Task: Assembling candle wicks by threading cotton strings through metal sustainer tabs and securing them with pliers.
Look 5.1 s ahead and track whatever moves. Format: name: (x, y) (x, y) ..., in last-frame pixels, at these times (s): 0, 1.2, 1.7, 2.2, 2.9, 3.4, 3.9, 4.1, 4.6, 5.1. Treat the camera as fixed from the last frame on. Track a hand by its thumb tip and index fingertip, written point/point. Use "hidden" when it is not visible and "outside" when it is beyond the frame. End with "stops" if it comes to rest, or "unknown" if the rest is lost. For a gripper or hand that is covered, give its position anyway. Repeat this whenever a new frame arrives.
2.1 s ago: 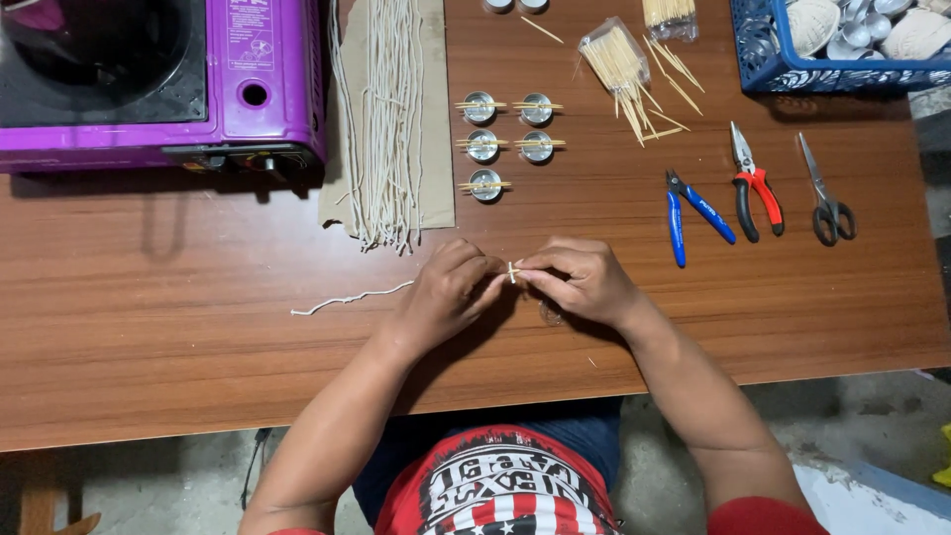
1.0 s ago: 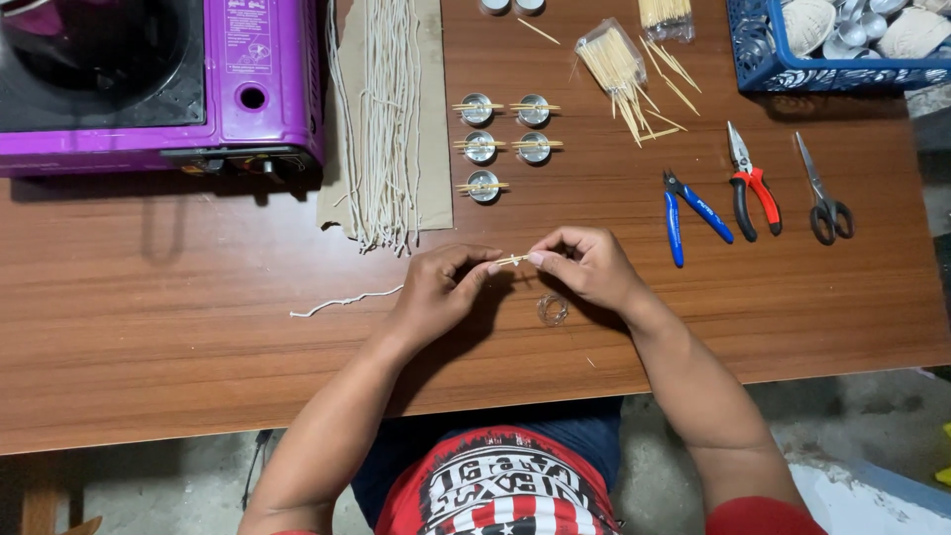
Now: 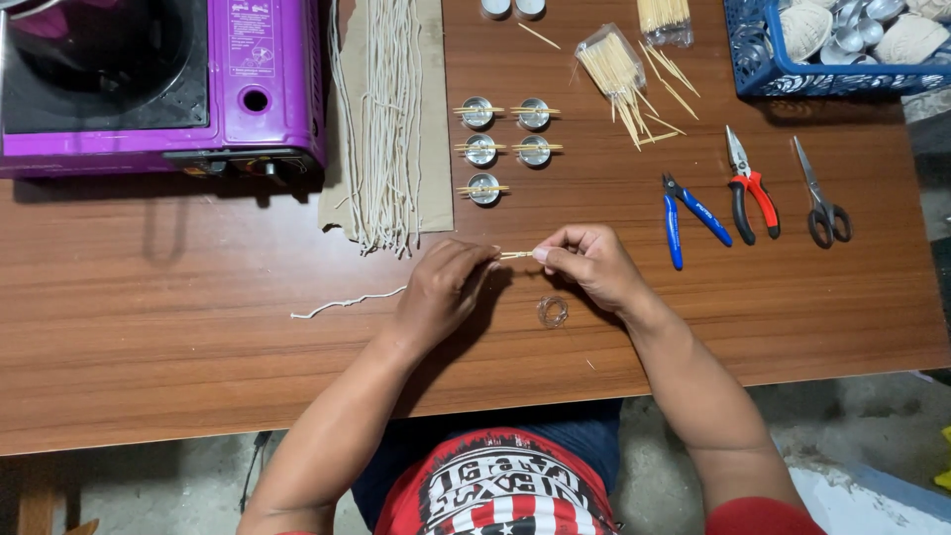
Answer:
toothpick wick holder with short wick: (514, 256) (513, 259) (508, 260) (503, 253) (503, 245) stops
aluminum tealight cup: hidden hidden hidden hidden hidden hidden (699, 90) (583, 180) (540, 191) (534, 191)
right hand: (535, 253)/(533, 248) (534, 258)/(531, 254) (528, 261)/(525, 255) (696, 146)/(689, 134) (805, 59)/(852, 43) (786, 62)/(838, 51) (692, 115)/(698, 107) (580, 204)/(588, 181) (536, 216)/(548, 173) (532, 216)/(546, 174)

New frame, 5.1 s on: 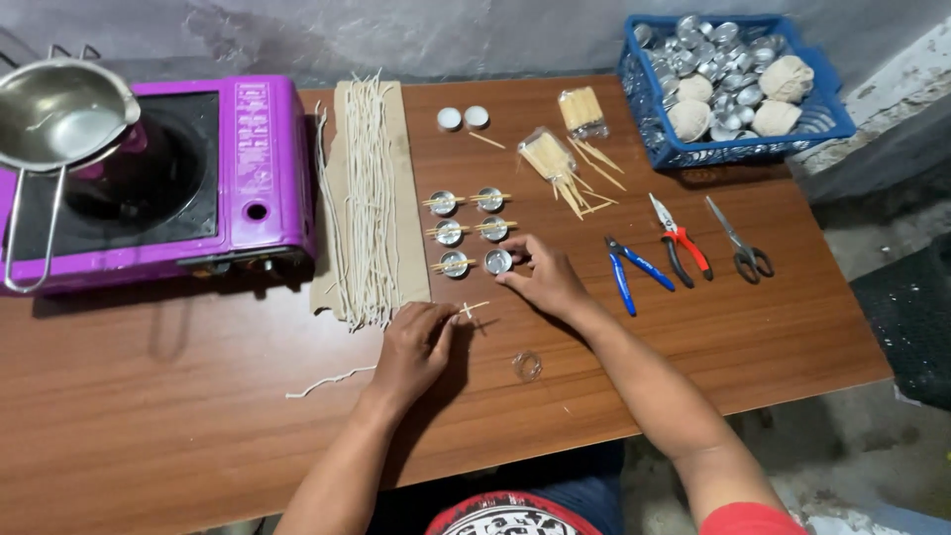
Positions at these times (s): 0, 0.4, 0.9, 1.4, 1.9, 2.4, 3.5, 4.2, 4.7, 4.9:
toothpick wick holder with short wick: (468, 309) (466, 309) (475, 308) (496, 288) (503, 260) stops
left hand: (455, 319)/(457, 312) (453, 320)/(455, 313) (461, 316)/(466, 308) (478, 293)/(481, 285) (485, 305)/(480, 288) (509, 311)/(498, 290) (517, 307)/(507, 279) (515, 306)/(505, 279) (514, 306)/(505, 281) (500, 312)/(496, 292)
right hand: (499, 283)/(506, 246) (504, 281)/(512, 245) (514, 294)/(507, 288) (517, 282)/(512, 278) (524, 261)/(520, 258) (521, 256)/(519, 251) stops

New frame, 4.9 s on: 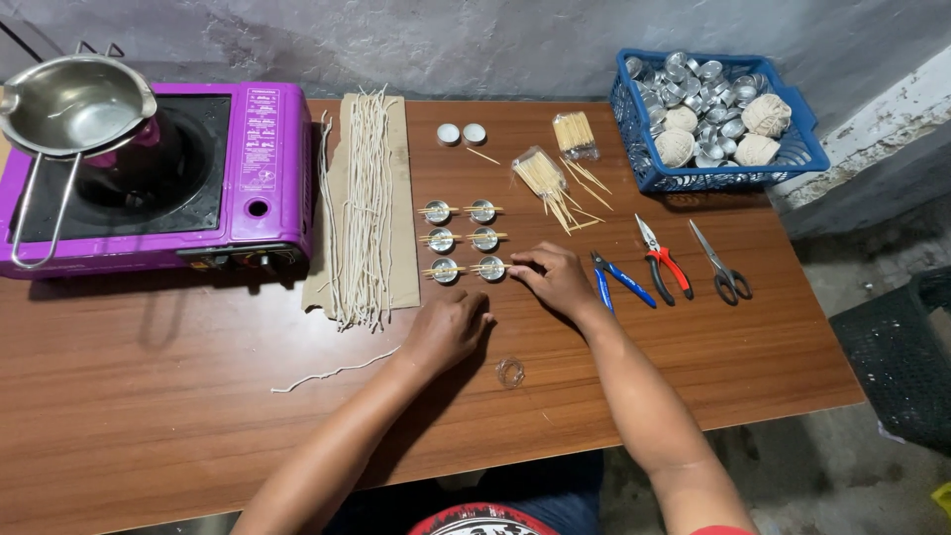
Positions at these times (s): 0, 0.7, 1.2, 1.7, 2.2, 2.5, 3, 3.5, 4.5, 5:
single white cotton string: (337, 370) (365, 363) (374, 365) (395, 360) (408, 340) (416, 338) (423, 330) (421, 331) (407, 331) (402, 334)
left hand: (488, 320)/(485, 300) (373, 349)/(371, 345) (379, 369)/(377, 365) (388, 360)/(388, 355) (398, 353)/(404, 343) (404, 354)/(407, 346) (408, 348)/(408, 342) (406, 349)/(407, 341) (403, 337)/(401, 335) (407, 337)/(402, 337)
right hand: (511, 270)/(510, 258) (527, 267)/(522, 256) (531, 270)/(525, 261) (530, 274)/(527, 264) (588, 246)/(582, 237) (616, 252)/(610, 242) (606, 272)/(604, 260) (649, 255)/(646, 249) (737, 296)/(733, 274) (717, 291)/(732, 274)

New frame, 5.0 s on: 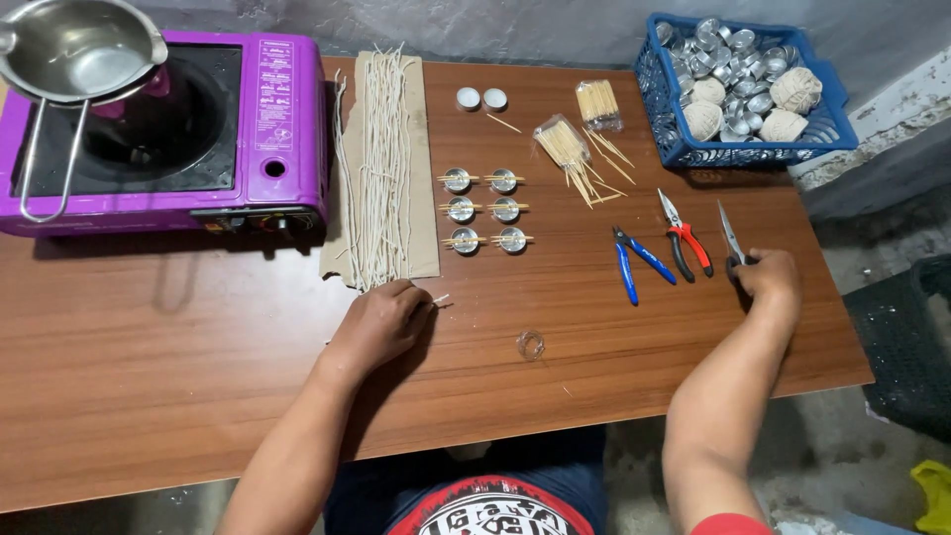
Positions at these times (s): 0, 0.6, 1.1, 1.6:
black-handled scissors: (736, 248) (654, 257) (487, 353) (459, 343)
right hand: (736, 269)/(751, 252) (658, 283)/(658, 260) (497, 375)/(481, 363) (456, 366)/(452, 355)

